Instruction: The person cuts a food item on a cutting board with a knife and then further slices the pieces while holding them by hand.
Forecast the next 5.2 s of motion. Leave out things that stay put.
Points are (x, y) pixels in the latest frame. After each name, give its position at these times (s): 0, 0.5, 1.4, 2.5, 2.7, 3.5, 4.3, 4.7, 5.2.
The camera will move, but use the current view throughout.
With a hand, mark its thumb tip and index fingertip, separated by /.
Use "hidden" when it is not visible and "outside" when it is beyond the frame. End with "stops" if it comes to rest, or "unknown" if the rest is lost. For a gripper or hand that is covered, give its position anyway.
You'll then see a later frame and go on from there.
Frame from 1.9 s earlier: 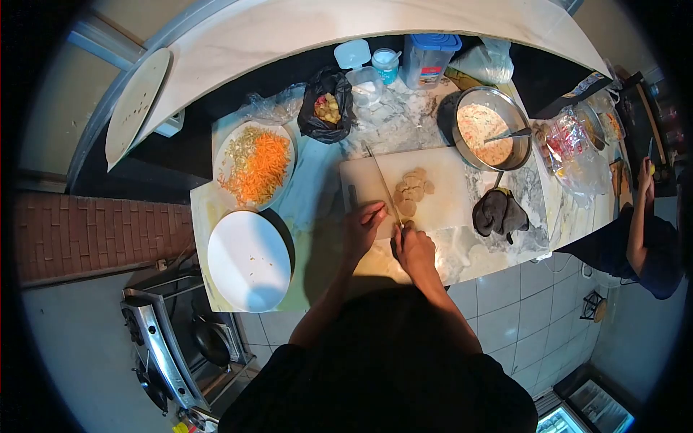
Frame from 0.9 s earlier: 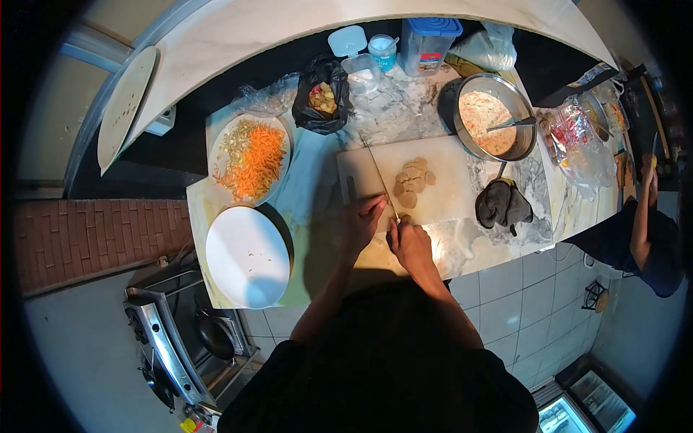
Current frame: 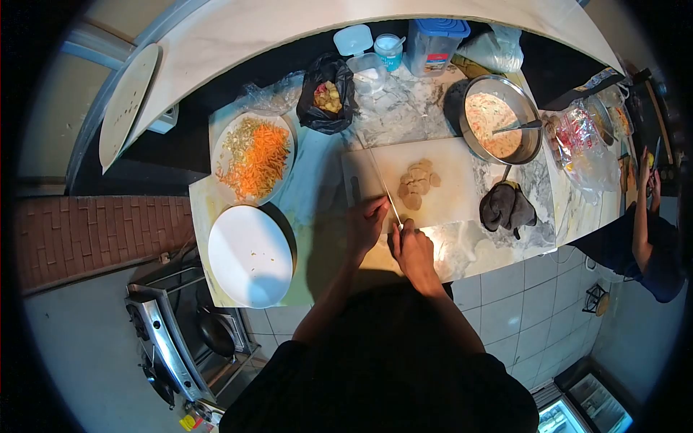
large kitchen knife: (387, 192) (386, 191) (386, 190) (413, 190) (411, 193) (418, 193) (437, 193) (434, 193) (433, 198)
brown meatball chunk: (388, 202) (388, 201) (389, 201) (397, 195) (388, 194) (398, 193) (417, 207) (415, 209) (416, 222)
left hand: (386, 202)/(385, 196) (387, 202)/(386, 196) (387, 202)/(387, 196) (401, 194)/(397, 188) (397, 193)/(395, 187) (401, 193)/(402, 179) (409, 206)/(418, 187) (408, 210)/(418, 197) (410, 222)/(418, 212)
right hand: (396, 223)/(406, 228) (398, 223)/(407, 227) (397, 221)/(406, 225) (416, 223)/(424, 231) (414, 227)/(421, 237) (417, 226)/(418, 239) (421, 247)/(422, 241) (420, 248)/(420, 244) (419, 253)/(420, 245)

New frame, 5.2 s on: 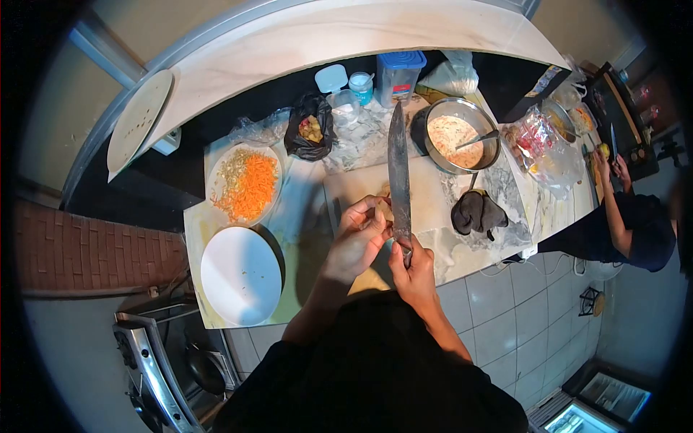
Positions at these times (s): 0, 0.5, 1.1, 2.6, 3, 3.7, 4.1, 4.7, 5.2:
large kitchen knife: (400, 195) (397, 203) (412, 190) (377, 202) (381, 201) (404, 197) (409, 194) (411, 195) (397, 184)
brown meatball chunk: (386, 210) (387, 226) (400, 215) (375, 205) (374, 203) hidden hidden hidden hidden
thin brown meatball slice: hidden hidden hidden hidden hidden (390, 199) (391, 202) (375, 197) (382, 200)
left hand: (380, 210)/(386, 202) (390, 223)/(387, 216) (389, 216)/(391, 204) (370, 198)/(372, 198) (370, 199)/(370, 195) (382, 200)/(379, 192) (393, 202)/(388, 195) (375, 191)/(375, 188) (373, 193)/(376, 187)
right hand: (393, 242)/(394, 238) (391, 249)/(393, 244) (394, 240)/(396, 237) (381, 220)/(383, 236) (383, 219)/(385, 234) (403, 215)/(408, 227) (410, 218)/(416, 221) (409, 213)/(414, 221) (383, 200)/(386, 208)

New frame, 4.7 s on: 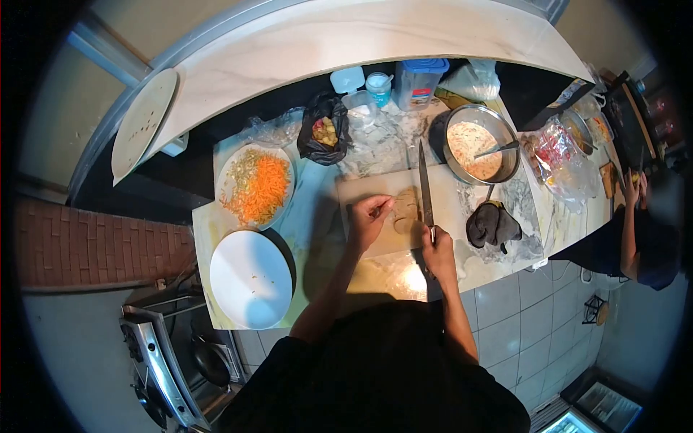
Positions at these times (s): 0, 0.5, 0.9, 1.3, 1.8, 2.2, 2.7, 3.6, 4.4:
large kitchen knife: (428, 206) (414, 197) (419, 201) (423, 205) (428, 213) (427, 207) (428, 206) (436, 203) (441, 220)
thin brown meatball slice: (391, 207) (399, 212) (401, 217) (404, 221) (411, 229) (411, 235) (409, 230) (403, 227) (403, 227)
left hand: (391, 200)/(391, 197) (390, 204)/(392, 198) (394, 207)/(397, 198) (395, 214)/(398, 204) (402, 231)/(403, 219) (404, 238)/(405, 230) (404, 233)/(405, 226) (386, 212)/(391, 207) (402, 215)/(401, 202)
right hand: (424, 224)/(428, 232) (400, 213)/(402, 220) (404, 217)/(406, 226) (407, 220)/(408, 229) (412, 226)/(413, 235) (414, 230)/(416, 235) (414, 225)/(416, 233) (435, 231)/(440, 233) (437, 245)/(442, 245)

